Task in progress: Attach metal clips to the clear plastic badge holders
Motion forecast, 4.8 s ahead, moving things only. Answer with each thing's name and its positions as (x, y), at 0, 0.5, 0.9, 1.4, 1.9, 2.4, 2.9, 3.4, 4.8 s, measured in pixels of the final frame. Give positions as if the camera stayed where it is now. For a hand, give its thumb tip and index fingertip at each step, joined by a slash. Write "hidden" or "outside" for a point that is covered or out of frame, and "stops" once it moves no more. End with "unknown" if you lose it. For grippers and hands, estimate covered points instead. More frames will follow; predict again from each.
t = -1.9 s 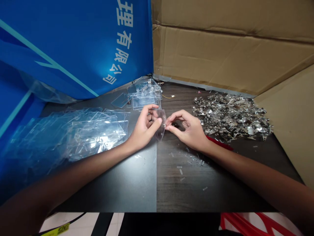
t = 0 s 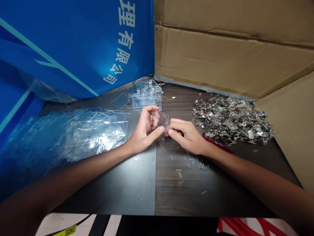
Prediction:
clear plastic badge holder: (159, 126) (161, 126) (162, 125) (161, 124) (162, 124) (163, 123) (152, 117) (143, 101) (145, 104)
small metal clip: (167, 131) (166, 132) (168, 127) (168, 125) (168, 126) (169, 124) (163, 114) (158, 99) hidden
left hand: (166, 128)/(159, 109) (166, 129)/(162, 109) (167, 126)/(156, 108) (168, 125)/(153, 107) (166, 125)/(154, 108) (156, 117)/(153, 108) (151, 108)/(151, 108) (128, 95)/(130, 94) (122, 137)/(121, 127)
right hand: (167, 131)/(171, 139) (166, 133)/(169, 140) (170, 128)/(170, 131) (169, 129)/(164, 129) (167, 128)/(166, 131) (170, 124)/(171, 129) (170, 120)/(166, 113) (171, 122)/(167, 117) (198, 110)/(191, 109)

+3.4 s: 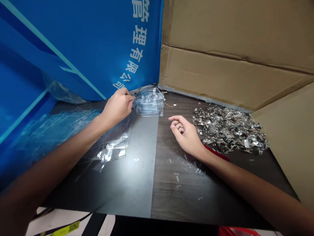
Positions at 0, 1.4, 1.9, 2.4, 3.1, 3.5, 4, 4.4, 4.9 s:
clear plastic badge holder: hidden (124, 132) (126, 130) (130, 126) (171, 113) (172, 123) (165, 133) (163, 127) (161, 128)
clear plastic badge holder: hidden (127, 149) (127, 157) (127, 169) stops
small metal clip: hidden hidden hidden (198, 108) (186, 127) (184, 127) (182, 129) (180, 129) (178, 136)
left hand: (134, 100)/(136, 99) (125, 139)/(124, 129) unknown
right hand: (172, 127)/(168, 122) (197, 118)/(191, 117) (197, 115)/(190, 111) (197, 109)/(193, 102) (181, 120)/(178, 118) (180, 113)/(177, 126) (171, 126)/(173, 130) (168, 128)/(171, 133) (166, 133)/(168, 139)

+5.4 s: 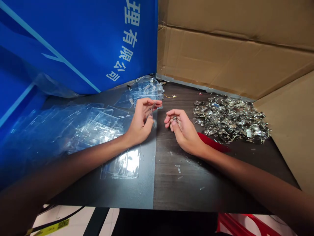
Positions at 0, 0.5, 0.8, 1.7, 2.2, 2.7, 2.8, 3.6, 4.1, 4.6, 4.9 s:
clear plastic badge holder: (152, 118) (154, 123) (156, 122) (158, 123) (159, 122) (159, 121) (159, 121) (169, 111) (166, 123) (138, 89) (143, 94)
small metal clip: (175, 119) (163, 127) (163, 128) (162, 131) (166, 130) (167, 127) (167, 127) (175, 114) (175, 122) (155, 88) (157, 91)
left hand: (157, 119)/(153, 105) (160, 116)/(153, 104) (159, 116)/(152, 103) (161, 124)/(161, 102) (164, 129)/(162, 99) (165, 126)/(161, 100) (164, 126)/(161, 100) (144, 102)/(147, 98) (165, 141)/(173, 113) (137, 91)/(136, 83) (130, 90)/(128, 83)
right hand: (171, 123)/(167, 116) (165, 126)/(163, 130) (165, 128)/(163, 136) (162, 135)/(162, 139) (162, 135)/(164, 137) (164, 130)/(169, 138) (164, 129)/(170, 137) (169, 121)/(167, 116) (167, 121)/(169, 128) (167, 122)/(165, 118) (181, 111)/(177, 111)

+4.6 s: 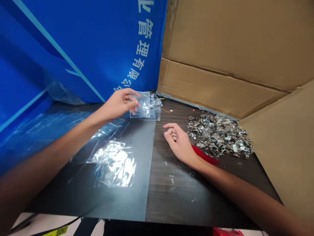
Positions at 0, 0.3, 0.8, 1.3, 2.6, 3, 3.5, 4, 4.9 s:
clear plastic badge holder: (144, 105) (146, 108) (146, 110) (147, 110) (150, 112) stops
clear plastic badge holder: (121, 170) (121, 170) (121, 170) (121, 170) (131, 171) (152, 137) (158, 132) (153, 143) (149, 140)
small metal clip: hidden hidden hidden hidden (191, 119) (185, 126) (175, 138) (168, 148) (156, 144)
left hand: (140, 104)/(140, 98) (134, 103)/(133, 97) (137, 119)/(137, 102) (135, 115)/(136, 108) (133, 165)/(134, 165) (159, 134)/(149, 134) (154, 130)/(146, 134) (145, 134)/(153, 133) (155, 140)/(146, 132)
right hand: (165, 133)/(163, 130) (177, 124)/(174, 124) (186, 122)/(185, 117) (188, 123)/(186, 122) (190, 120)/(186, 119) (194, 112)/(188, 110) (170, 123)/(166, 134) (160, 141)/(156, 149) (156, 150)/(152, 148)

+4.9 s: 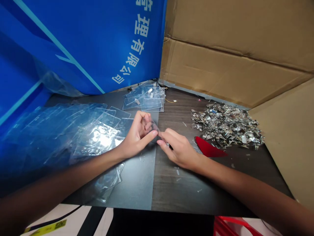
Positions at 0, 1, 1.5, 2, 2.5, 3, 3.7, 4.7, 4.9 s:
clear plastic badge holder: (152, 132) (153, 131) (154, 132) (153, 132) (154, 130) (153, 131) (147, 96) (152, 99) (152, 99)
small metal clip: (160, 136) (161, 136) (161, 136) (163, 139) (164, 136) (162, 134) (160, 97) hidden hidden
left hand: (158, 131)/(149, 123) (154, 128)/(156, 113) (157, 133)/(158, 117) (159, 137)/(157, 115) (160, 135)/(156, 117) (158, 134)/(157, 119) (141, 89)/(139, 85) (134, 117)/(135, 112) (120, 142)/(122, 124)
right hand: (160, 142)/(156, 140) (163, 135)/(161, 141) (160, 136)/(163, 142) (161, 145)/(160, 143) (161, 139)/(159, 142) (163, 136)/(160, 142) (166, 132)/(165, 116) (169, 128)/(164, 126) (185, 114)/(182, 110)

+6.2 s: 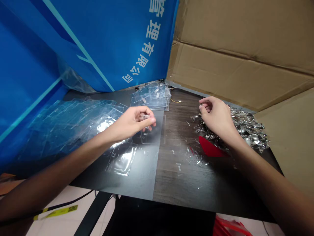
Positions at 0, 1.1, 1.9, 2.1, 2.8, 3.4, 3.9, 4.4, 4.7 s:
clear plastic badge holder: (146, 128) (160, 125) (157, 127) (156, 125) (150, 125) (156, 130) stops
small metal clip: (201, 107) (177, 131) (173, 138) (171, 136) (163, 132) stops
left hand: (159, 121)/(153, 123) (154, 120)/(153, 109) (160, 128)/(157, 106) (158, 128)/(153, 100) (151, 119)/(155, 104) (160, 131)/(161, 114) (161, 131)/(162, 114) (161, 132)/(162, 112) (163, 131)/(159, 113)
right hand: (203, 107)/(198, 104) (167, 132)/(169, 135) (182, 126)/(178, 141) (185, 122)/(181, 137) (166, 132)/(169, 129) (166, 133)/(164, 132) (168, 132)/(169, 131) (168, 136)/(163, 131) (167, 133)/(164, 129)

